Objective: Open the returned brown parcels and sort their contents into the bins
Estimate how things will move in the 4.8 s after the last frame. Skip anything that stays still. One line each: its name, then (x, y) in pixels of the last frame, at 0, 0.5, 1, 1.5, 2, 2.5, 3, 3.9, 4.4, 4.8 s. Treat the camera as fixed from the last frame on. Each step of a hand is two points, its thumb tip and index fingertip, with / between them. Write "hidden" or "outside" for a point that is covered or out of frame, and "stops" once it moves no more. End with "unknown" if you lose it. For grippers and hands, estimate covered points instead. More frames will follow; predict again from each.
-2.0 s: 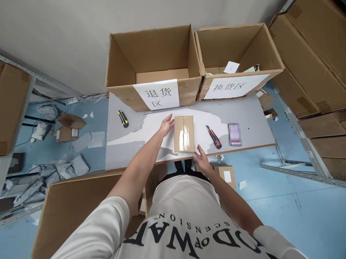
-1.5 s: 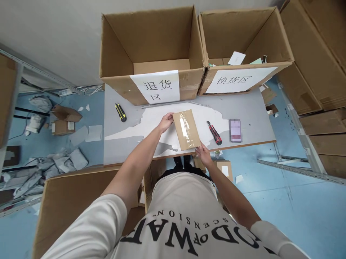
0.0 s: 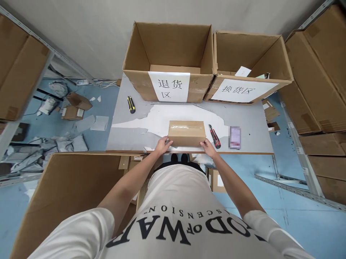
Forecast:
left hand: (173, 141)/(173, 139) (171, 131)/(172, 134) (170, 146)/(170, 139) (170, 135)/(171, 136) (171, 129)/(169, 137) unknown
right hand: (200, 141)/(198, 138) (198, 133)/(197, 138) (199, 147)/(199, 138) (201, 135)/(199, 136) (199, 130)/(200, 135) (200, 142)/(200, 134) (200, 133)/(200, 139) (199, 146)/(200, 137) (200, 138)/(198, 140) (199, 131)/(198, 135)

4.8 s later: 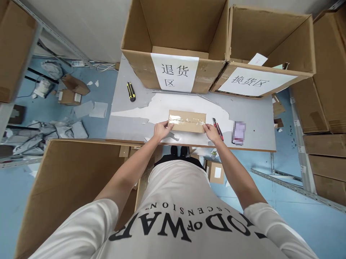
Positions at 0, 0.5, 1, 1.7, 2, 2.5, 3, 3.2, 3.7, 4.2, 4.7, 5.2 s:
red and black utility knife: (218, 129) (217, 124) (222, 110) (170, 118) (175, 117) (207, 121) (224, 125) (221, 129) (222, 127) (226, 127) (222, 121) (226, 123)
left hand: (172, 124)/(171, 125) (173, 125)/(172, 123) (180, 133)/(182, 127) (182, 136)/(181, 127) (181, 136)/(182, 125) (180, 134)/(182, 125) (184, 133)/(183, 123) (187, 133)/(185, 112) stops
right hand: (203, 124)/(201, 128) (216, 128)/(218, 127) (218, 121)/(219, 117) (185, 121)/(175, 117) (189, 120)/(180, 117) (219, 124)/(210, 120) (221, 130)/(221, 120) (213, 133)/(215, 124) (211, 133)/(213, 124) (216, 135)/(217, 127) (212, 130)/(213, 121) (214, 136)/(213, 126)

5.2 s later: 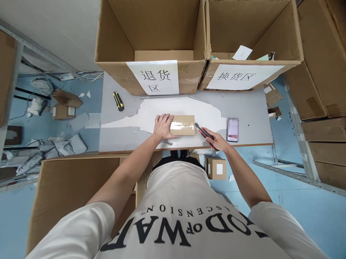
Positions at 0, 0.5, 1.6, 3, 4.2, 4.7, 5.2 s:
red and black utility knife: (204, 133) (205, 144) (199, 124) (192, 145) (201, 134) (202, 137) (202, 139)
left hand: (177, 137)/(174, 117) (178, 138)/(174, 117) (157, 123)/(160, 124) (172, 106)/(173, 104) (171, 135)/(171, 117) (176, 138)/(173, 117) (175, 137)/(173, 117)
right hand: (205, 139)/(203, 128) (205, 148)/(204, 137) (199, 120)/(200, 119) (192, 146)/(192, 143) (202, 134)/(203, 127) (201, 138)/(203, 127) (204, 143)/(204, 132)

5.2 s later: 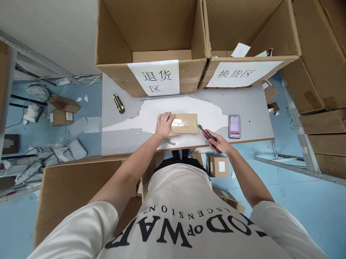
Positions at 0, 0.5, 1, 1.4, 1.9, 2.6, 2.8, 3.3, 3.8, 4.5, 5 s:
red and black utility knife: (208, 136) (211, 143) (215, 134) (214, 128) (205, 140) stops
left hand: (179, 136)/(176, 116) (180, 136)/(176, 115) (179, 133)/(178, 122) (179, 143)/(178, 129) (182, 145)/(178, 130) (180, 146)/(178, 129) (178, 145)/(178, 130) (163, 136)/(165, 117) (163, 134)/(165, 117) (173, 134)/(172, 132) (168, 140)/(160, 123)
right hand: (208, 140)/(207, 129) (210, 145)/(208, 134) (214, 140)/(217, 130) (214, 135)/(215, 128) (184, 124)/(184, 110) (182, 105)/(189, 109) (184, 105)/(189, 102) (186, 134)/(184, 126) (189, 145)/(182, 136) (187, 132)/(188, 133) (191, 135)/(198, 123)

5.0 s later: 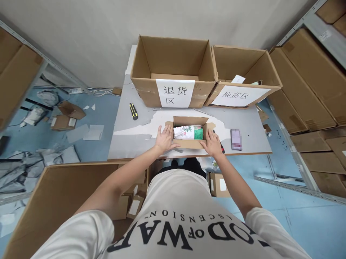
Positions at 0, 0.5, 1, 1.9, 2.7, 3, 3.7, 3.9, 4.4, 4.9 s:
crumpled white packing paper: (184, 132) (184, 132) (182, 132) (184, 135) (169, 133) (181, 131) (204, 150) (210, 153) (227, 178) (222, 187)
green and white product box: (198, 134) (198, 134) (198, 134) (198, 134) (198, 134) (198, 134) (198, 134) (198, 134) (198, 134) (190, 131)
right hand: (201, 141)/(206, 131) (202, 138)/(204, 130) (188, 136)/(184, 128) (189, 134)/(185, 132) (194, 131)/(190, 132) (201, 128)/(201, 129) (208, 152)/(212, 151) (215, 154)/(216, 152) (235, 161)/(242, 155) (192, 133)/(188, 131)

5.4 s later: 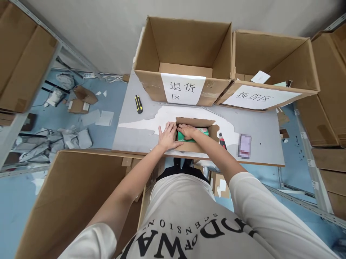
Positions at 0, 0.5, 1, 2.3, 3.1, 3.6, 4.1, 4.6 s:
small brown cardboard parcel: (195, 135) (195, 136) (196, 136) (199, 110) stops
green and white product box: (192, 134) (192, 135) (185, 133) (208, 145) (206, 145) (204, 145) (209, 145) (208, 147)
left hand: (182, 142)/(177, 127) (183, 143)/(178, 126) (185, 143)/(179, 126) (184, 128)/(186, 113) (200, 148)/(199, 130) (201, 148)/(192, 131) (204, 152)/(209, 140) (201, 154)/(201, 142)
right hand: (184, 139)/(177, 131) (184, 141)/(177, 131) (189, 140)/(182, 132) (202, 147)/(207, 144) (201, 141)/(204, 134) (204, 136)/(200, 132) (209, 147)/(203, 147) (208, 152)/(207, 151)

